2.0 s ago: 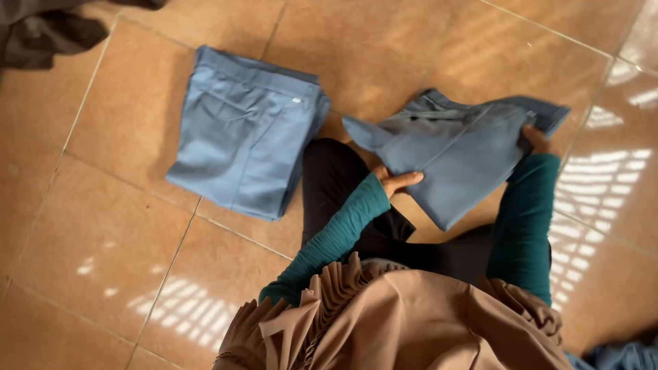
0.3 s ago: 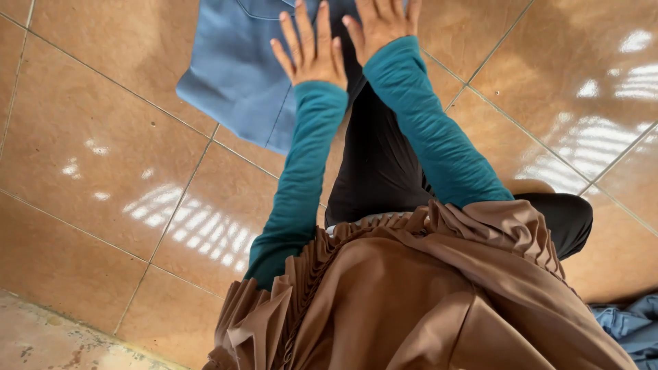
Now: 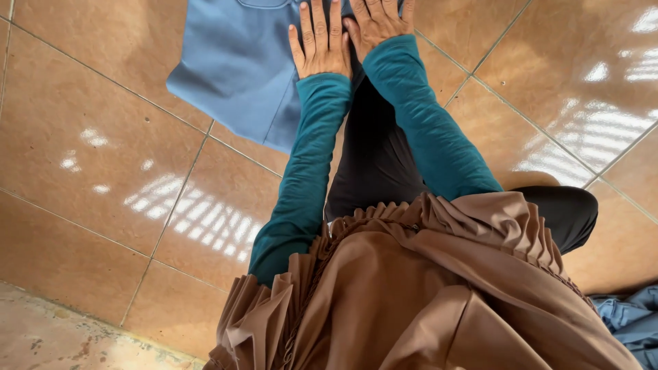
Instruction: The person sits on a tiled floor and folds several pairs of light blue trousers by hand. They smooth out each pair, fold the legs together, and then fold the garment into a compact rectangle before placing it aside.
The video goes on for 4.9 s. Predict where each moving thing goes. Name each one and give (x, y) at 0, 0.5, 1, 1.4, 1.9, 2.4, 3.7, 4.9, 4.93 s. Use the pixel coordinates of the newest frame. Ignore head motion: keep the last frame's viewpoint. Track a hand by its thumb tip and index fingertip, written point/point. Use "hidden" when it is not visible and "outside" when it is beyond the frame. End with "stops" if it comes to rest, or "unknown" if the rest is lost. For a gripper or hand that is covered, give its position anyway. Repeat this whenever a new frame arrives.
light blue trousers: (252, 64) (275, 39) (277, 37) (277, 37) (277, 37) hidden hidden hidden hidden
left hand: (342, 32)/(333, 1) (350, 30)/outside (433, 58)/(440, 23) (442, 69)/(444, 37) (536, 122)/(550, 97) (600, 234)/(624, 229) (560, 236)/(568, 225) (645, 241)/(652, 239) outside
right hand: (346, 16)/outside (354, 23)/outside (432, 52)/(461, 21) (446, 68)/(467, 34) (526, 121)/(565, 104) (599, 228)/(630, 236) (591, 312)/(615, 338) (657, 329)/outside outside

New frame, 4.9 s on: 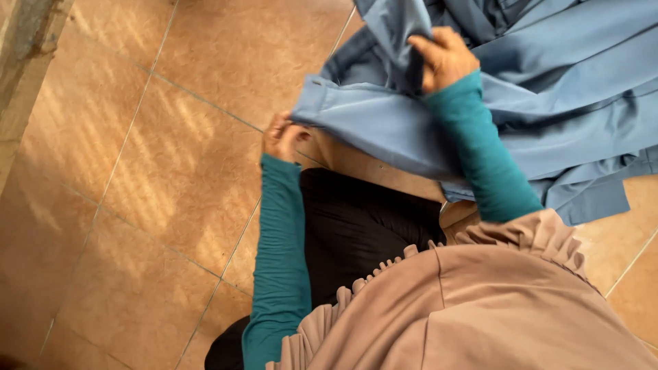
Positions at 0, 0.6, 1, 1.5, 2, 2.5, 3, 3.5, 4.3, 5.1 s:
light blue trousers: (504, 98) (437, 133) (406, 126) (332, 131) (244, 199) (226, 224) (212, 241) (208, 245) (210, 249) (211, 226)
left hand: (303, 127)/(302, 119) (279, 155)/(250, 167) (247, 124)/(202, 125) (193, 231)/(189, 249) (188, 349)/(172, 352) (264, 268)/(231, 250) (246, 300)/(223, 276) (266, 238)/(236, 227) (269, 240)/(239, 230) (263, 239)/(234, 230)
right hand: (425, 64)/(410, 45) (307, 190)/(312, 181) (359, 168)/(361, 162) (301, 164)/(297, 158) (261, 245)/(255, 245) (257, 252)/(252, 252) (322, 134)/(304, 110) (310, 101)/(307, 104) (326, 134)/(315, 125) (264, 110)/(270, 87)

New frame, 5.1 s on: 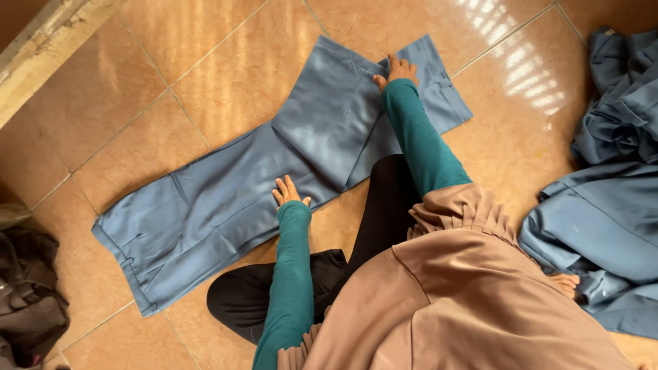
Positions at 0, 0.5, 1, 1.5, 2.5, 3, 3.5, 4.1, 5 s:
light blue trousers: (278, 164) (281, 167) (278, 169) (277, 168) (275, 170) (271, 177) (267, 183) (243, 188) (261, 188)
left hand: (308, 200)/(285, 177) (307, 199)/(284, 177) (307, 201)/(285, 179) (306, 192)/(288, 176) (229, 146)/(222, 137) (346, 196)/(326, 178) (371, 196)/(371, 177) (276, 203)/(269, 204) (348, 211)/(324, 193)
right hand: (374, 77)/(390, 57) (454, 96)/(453, 92) (438, 95)/(450, 90) (445, 102)/(457, 76) (425, 102)/(431, 79) (429, 84)/(438, 76) (323, 93)/(323, 69) (350, 133)/(353, 114) (278, 172)/(272, 139)

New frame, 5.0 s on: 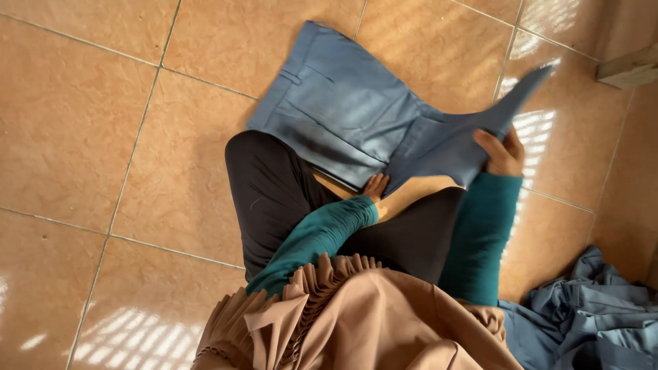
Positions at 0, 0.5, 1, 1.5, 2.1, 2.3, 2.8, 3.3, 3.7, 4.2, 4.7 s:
light blue trousers: (375, 118) (350, 117) (381, 115) (372, 116) (372, 119) (353, 115) (372, 87) (373, 107) (370, 124) (372, 115) (184, 69)
left hand: (378, 197)/(381, 168) (374, 196)/(363, 187) (333, 143)/(316, 131) (314, 134)/(302, 122) (335, 141)/(308, 136) (326, 130)/(316, 129) (417, 79)/(401, 63) (358, 160)/(345, 173) (368, 170)/(354, 186) (349, 132)/(331, 138) (178, 132)/(165, 129)
right hand: (466, 132)/(488, 110) (368, 177)/(372, 151) (405, 172)/(417, 146) (393, 177)/(403, 151) (374, 192)/(390, 152) (387, 183)/(383, 150) (384, 162)/(386, 157) (376, 176)/(379, 172) (401, 153)/(403, 160) (429, 98)/(440, 94) (261, 22)/(270, 10)

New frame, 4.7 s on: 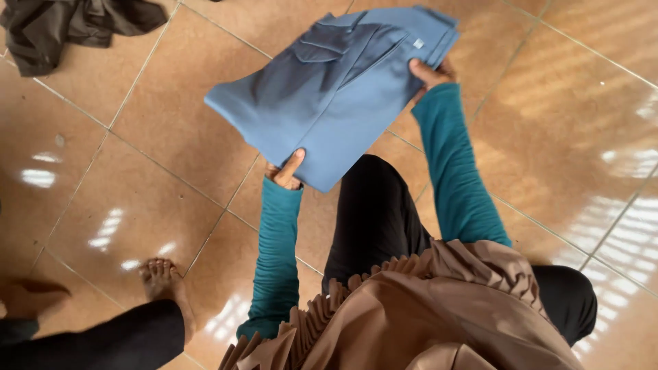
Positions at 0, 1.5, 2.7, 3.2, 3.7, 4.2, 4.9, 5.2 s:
light blue trousers: (329, 92) (417, 113) stops
left hand: (312, 146)/(297, 138) (344, 129)/(331, 113) (617, 266)/(632, 250) outside outside outside (627, 308)/(647, 320) (591, 307)/(617, 303)
right hand: (411, 66)/(420, 54) (387, 124)/(396, 104) (609, 276)/(643, 283) outside outside outside outside (615, 363)/(626, 366)

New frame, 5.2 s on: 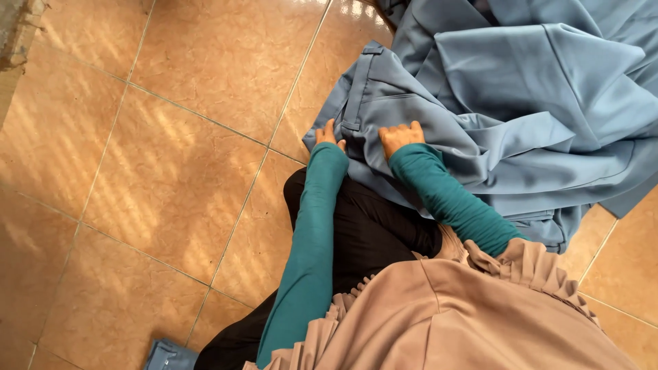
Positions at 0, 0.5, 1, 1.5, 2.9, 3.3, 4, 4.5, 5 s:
light blue trousers: (483, 139) (472, 138) (433, 152) (426, 174) (235, 215) (208, 240) (187, 264) (175, 281) (193, 272)
left hand: (344, 143)/(335, 121) (317, 147)/(318, 138) (249, 184)/(250, 187) (292, 179)/(287, 180) (113, 295)/(143, 299) (124, 337)/(164, 318) (140, 343)/(165, 320) outside/(162, 358) (175, 342)/(195, 332)
right hand: (383, 140)/(383, 134) (364, 131)/(367, 124) (362, 56)/(374, 58) (309, 118)/(316, 114) (251, 235)/(243, 238) (241, 255)/(233, 253) (270, 219)/(266, 219) (270, 183)/(267, 191) (288, 175)/(287, 152)

